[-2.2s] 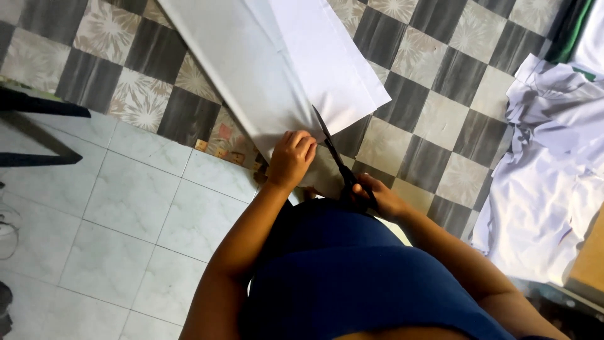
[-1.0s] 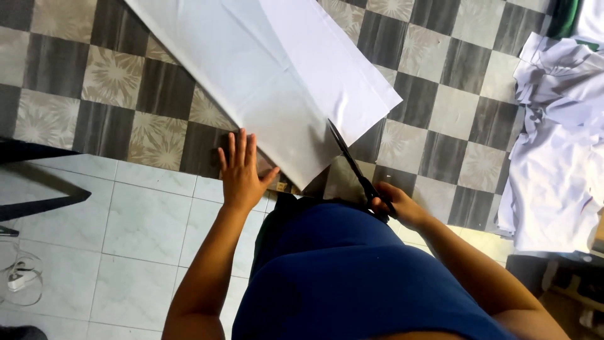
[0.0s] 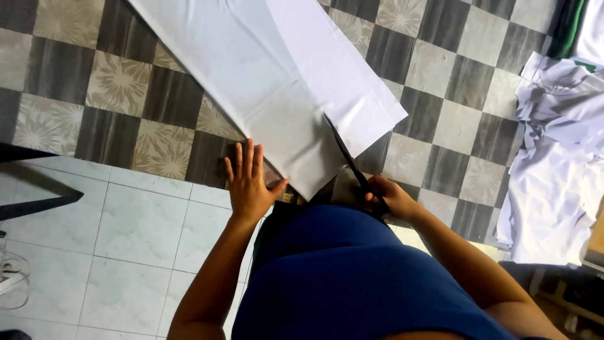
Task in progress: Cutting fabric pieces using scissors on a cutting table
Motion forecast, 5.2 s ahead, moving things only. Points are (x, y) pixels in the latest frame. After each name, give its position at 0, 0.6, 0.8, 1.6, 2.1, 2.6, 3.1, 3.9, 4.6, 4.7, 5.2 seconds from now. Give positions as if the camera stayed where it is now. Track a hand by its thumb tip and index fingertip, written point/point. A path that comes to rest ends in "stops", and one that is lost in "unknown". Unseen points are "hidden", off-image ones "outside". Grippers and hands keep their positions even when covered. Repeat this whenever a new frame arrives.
black scissors: (354, 167) (345, 153) (346, 153) (337, 134) (333, 127) (325, 111) (324, 112) (312, 89) (304, 75) (302, 69) (300, 71)
right hand: (362, 194)/(363, 188) (350, 171)/(351, 170) (349, 174)/(351, 171) (338, 152)/(342, 154) (338, 146)/(340, 149) (330, 130)/(332, 136) (326, 132)/(332, 134) (313, 103)/(318, 112) (304, 87)/(310, 98) (301, 83)/(307, 94) (297, 85)/(304, 93)

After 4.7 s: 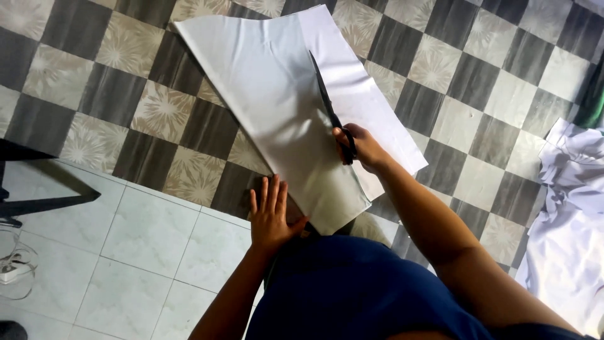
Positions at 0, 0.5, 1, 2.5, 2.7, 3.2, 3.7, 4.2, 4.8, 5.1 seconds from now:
black scissors: (334, 116) (332, 117) (326, 98) (318, 70) (316, 64) (387, 62) (453, 128) (546, 243) (480, 272) (457, 257)
long white fabric strip: (361, 99) (361, 99) (361, 99) (361, 99) (361, 99) (361, 99) (361, 99) (391, 124) (423, 141) (426, 140)
left hand: (309, 218)/(286, 183) (308, 218)/(286, 182) (309, 218)/(285, 182) (308, 213)/(286, 179) (309, 213)/(286, 179) (309, 216)/(286, 181) (347, 209)/(351, 193) (444, 179)/(448, 170) (417, 173)/(424, 170) (421, 168)/(424, 168)
right hand: (332, 129)/(336, 138) (328, 130)/(333, 137) (325, 108)/(329, 120) (318, 81)/(323, 94) (315, 74)/(320, 87) (382, 104)/(399, 92) (451, 163)/(465, 152) (520, 262)/(535, 263) (485, 294)/(476, 297) (462, 275)/(452, 278)

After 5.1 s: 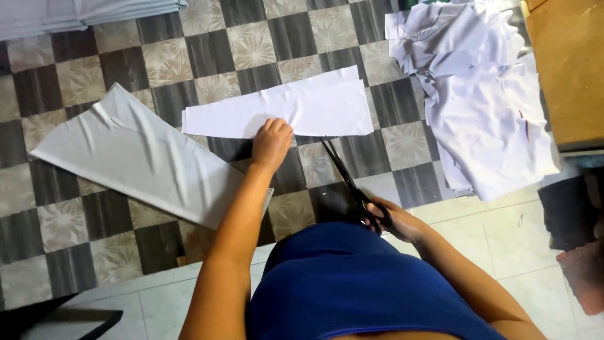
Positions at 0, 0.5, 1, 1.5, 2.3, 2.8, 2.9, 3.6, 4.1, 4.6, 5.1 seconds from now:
black scissors: (355, 190) (333, 164) (331, 162) (323, 137) (321, 117) (346, 104) (354, 103) (333, 186) (321, 177) (311, 168) (311, 170)
long white fabric strip: (285, 109) (283, 108) (280, 106) (275, 107) (273, 105) (259, 109) (260, 109) (283, 110) (282, 112) stops
small white fabric piece: hidden hidden hidden hidden hidden (337, 97) (346, 97) (367, 103) stops
left hand: (290, 135)/(290, 133) (288, 135)/(287, 132) (288, 134)/(287, 132) (288, 135)/(287, 133) (288, 134)/(286, 132) (310, 141)/(310, 130) (314, 141)/(313, 131) (255, 136)/(257, 129) (246, 135)/(244, 134) stops
right hand: (364, 203)/(365, 210) (336, 179)/(336, 186) (330, 177)/(331, 183) (323, 149)/(326, 159) (319, 127)/(323, 138) (342, 138)/(353, 125) (355, 137)/(365, 123) (345, 205)/(345, 211) (324, 192)/(324, 197) (309, 179)/(310, 187) (308, 180)/(313, 186)

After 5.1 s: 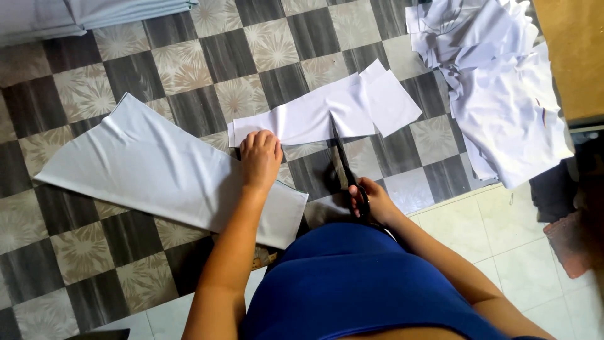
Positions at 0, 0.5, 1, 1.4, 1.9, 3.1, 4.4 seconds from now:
black scissors: (348, 174) (338, 142) (337, 139) (336, 126) (337, 193) (305, 170) (362, 184)
long white fabric strip: (307, 117) (300, 117) (299, 116) (285, 121) (285, 122) (277, 126) (293, 109)
left hand: (276, 144)/(275, 144) (276, 146)/(274, 145) (276, 145)/(275, 144) (276, 146)/(275, 144) (269, 148)/(266, 144) (272, 153)/(268, 152) (300, 124)/(298, 120)
right hand: (348, 184)/(350, 190) (339, 154)/(341, 164) (333, 153)/(338, 160) (335, 146)/(339, 151) (348, 204)/(352, 210) (309, 185)/(315, 190) (394, 203)/(385, 184)

